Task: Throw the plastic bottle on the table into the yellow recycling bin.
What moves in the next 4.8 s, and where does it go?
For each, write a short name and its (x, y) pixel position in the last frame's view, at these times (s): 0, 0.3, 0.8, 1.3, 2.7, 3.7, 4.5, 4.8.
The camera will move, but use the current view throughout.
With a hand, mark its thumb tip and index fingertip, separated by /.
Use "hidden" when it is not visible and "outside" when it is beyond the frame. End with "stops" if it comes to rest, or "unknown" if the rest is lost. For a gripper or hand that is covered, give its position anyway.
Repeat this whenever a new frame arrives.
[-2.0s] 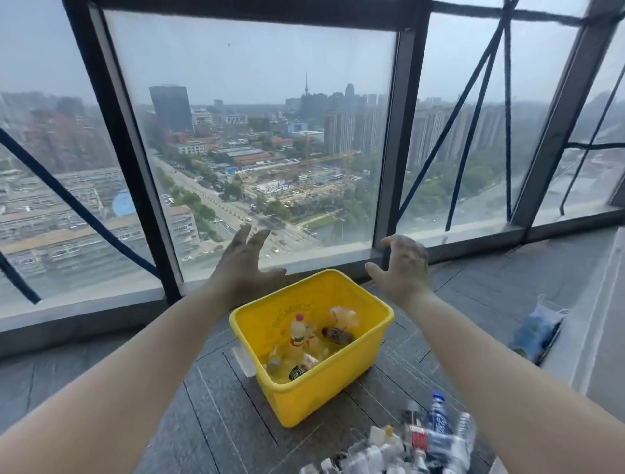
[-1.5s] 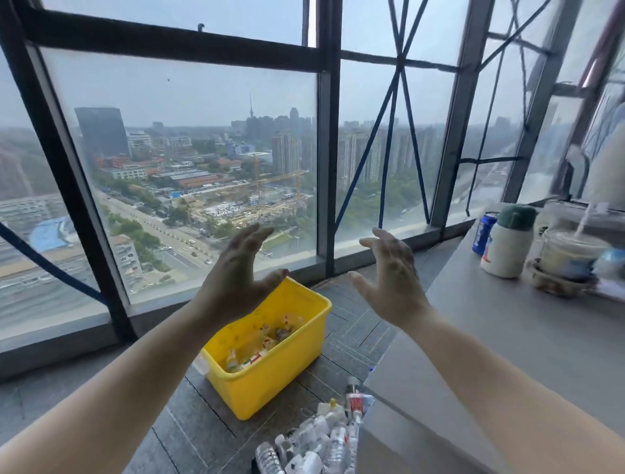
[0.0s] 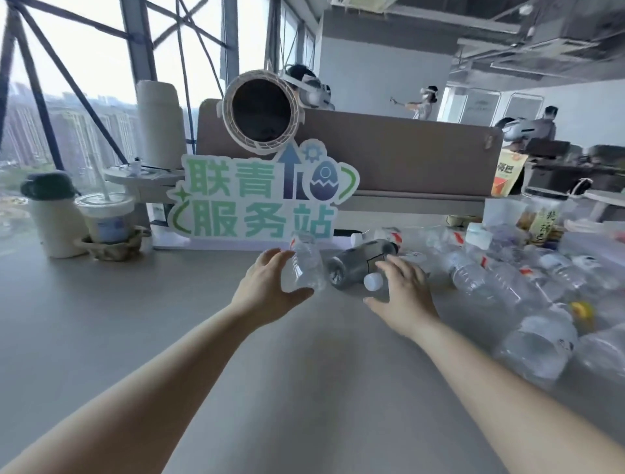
clear bottle with red-white label: (307, 262) (310, 262) (290, 260) (18, 314) hidden hidden hidden hidden
clear bottle with white cap: (402, 270) (401, 268) (397, 267) (234, 311) hidden hidden hidden hidden
left hand: (313, 288)/(293, 246) (329, 295)/(314, 251) (293, 287)/(281, 252) outside unknown
right hand: (365, 294)/(378, 256) (372, 291)/(374, 263) (368, 295)/(370, 271) (207, 305)/(245, 259) unknown

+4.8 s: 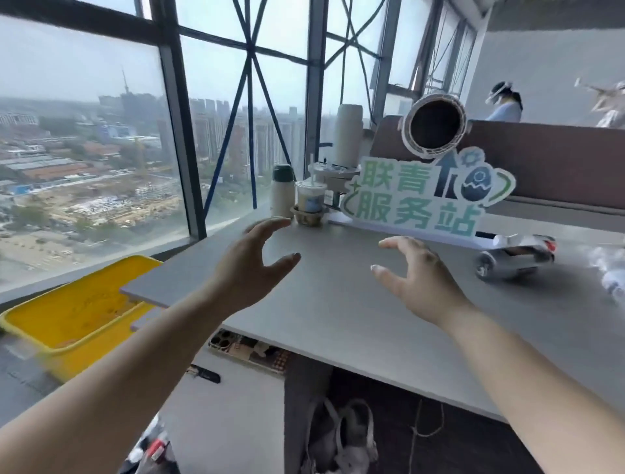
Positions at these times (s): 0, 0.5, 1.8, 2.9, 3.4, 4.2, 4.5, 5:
bottle with dark label and black cap: (512, 262) (512, 262) (499, 273) (19, 212) outside (2, 177) (19, 201) (48, 241)
wide clear bottle with white label: outside outside outside (104, 203) (74, 165) (61, 150) hidden hidden
left hand: (298, 250)/(292, 213) (498, 295)/(478, 249) (503, 291)/(480, 255) (3, 253)/outside outside outside (15, 227)/outside (21, 237)/outside
right hand: (373, 266)/(379, 241) outside outside (92, 222)/(129, 176) (66, 177)/(106, 141) (53, 156)/(88, 138) (93, 220)/(122, 203) (122, 235)/(141, 219)

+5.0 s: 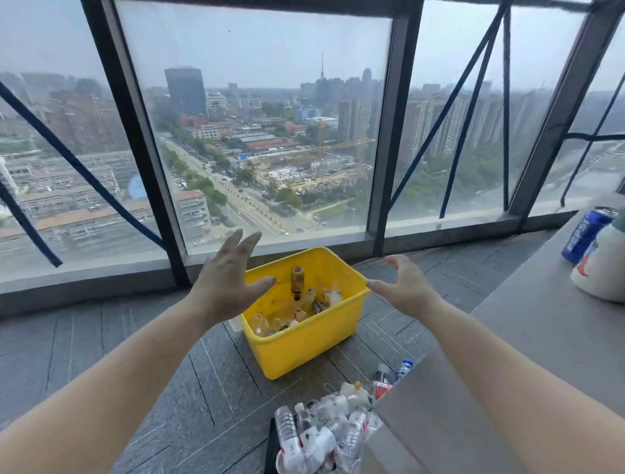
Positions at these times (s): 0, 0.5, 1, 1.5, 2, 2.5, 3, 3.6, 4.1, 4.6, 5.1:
small clear bottle with white label: hidden hidden hidden hidden hidden hidden hidden hidden hidden outside (259, 251)
left hand: (275, 273)/(258, 225) (570, 457)/(518, 337) unknown
right hand: (367, 281)/(386, 256) outside unknown

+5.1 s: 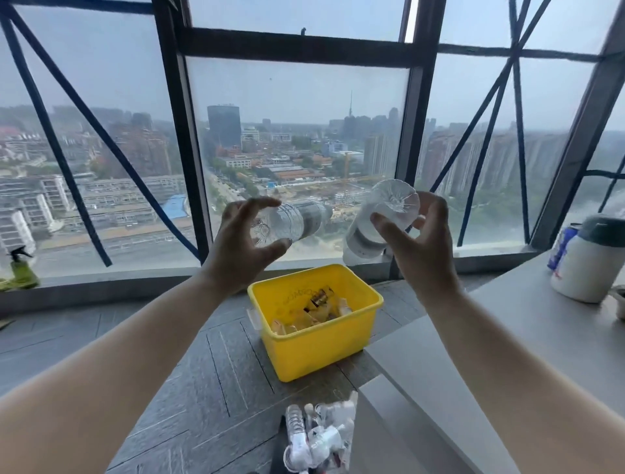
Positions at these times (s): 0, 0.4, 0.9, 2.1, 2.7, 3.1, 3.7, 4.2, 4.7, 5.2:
small clear bottle with white label: (291, 221) (279, 199) (282, 180) hidden hidden hidden hidden hidden hidden hidden
wide clear bottle with white label: (379, 221) (337, 198) (324, 168) hidden hidden hidden hidden hidden hidden hidden
left hand: (290, 241)/(276, 202) (275, 212)/(266, 181) (281, 191)/(273, 164) (401, 286)/(394, 236) outside unknown
right hand: (376, 220)/(407, 197) (341, 197)/(369, 181) (332, 168)/(359, 156) (456, 298)/(471, 269) unknown

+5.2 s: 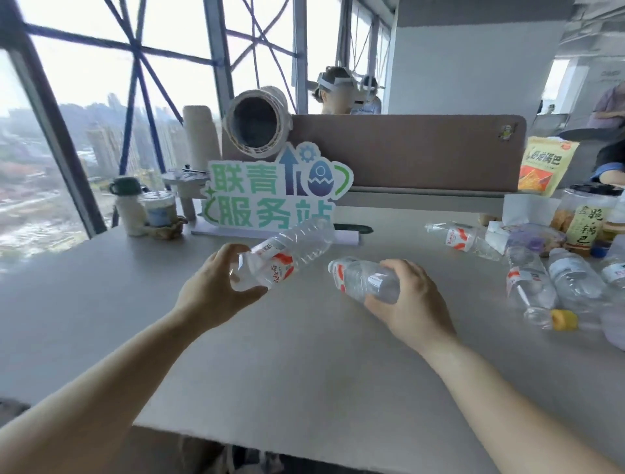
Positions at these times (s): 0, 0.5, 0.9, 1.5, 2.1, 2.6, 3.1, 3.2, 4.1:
clear bottle with red-white label: (286, 253) outside outside outside outside hidden hidden hidden hidden
clear bottle with red-white label: (364, 280) outside outside outside outside hidden hidden hidden hidden
left hand: (265, 291)/(249, 252) outside outside outside outside outside outside outside (129, 289)/(126, 238)
right hand: (367, 299)/(378, 266) outside/(16, 266) outside outside outside outside outside outside (244, 295)/(270, 254)

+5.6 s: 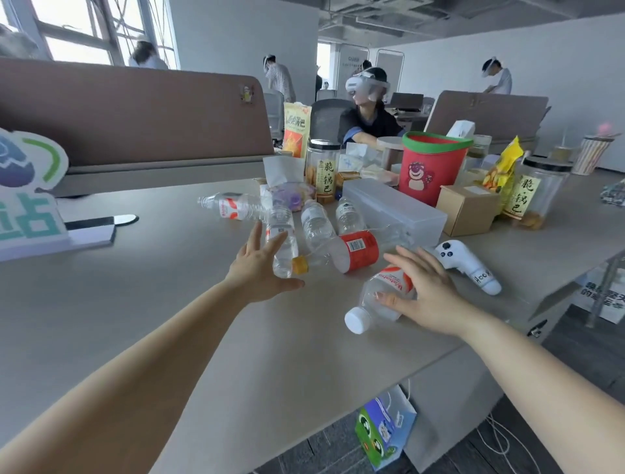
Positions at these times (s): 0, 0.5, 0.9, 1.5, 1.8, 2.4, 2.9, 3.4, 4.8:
clear bottle with red-white label: (281, 239) (278, 244) (186, 271) hidden hidden hidden hidden hidden hidden
large bottle with red label and white cap: (391, 290) (388, 295) (311, 323) hidden hidden hidden hidden hidden hidden
left hand: (303, 283)/(285, 227) (284, 282)/(276, 243) (171, 317)/(170, 265) unknown
right hand: (377, 294)/(382, 249) (386, 322)/(378, 256) (314, 346)/(303, 286) unknown

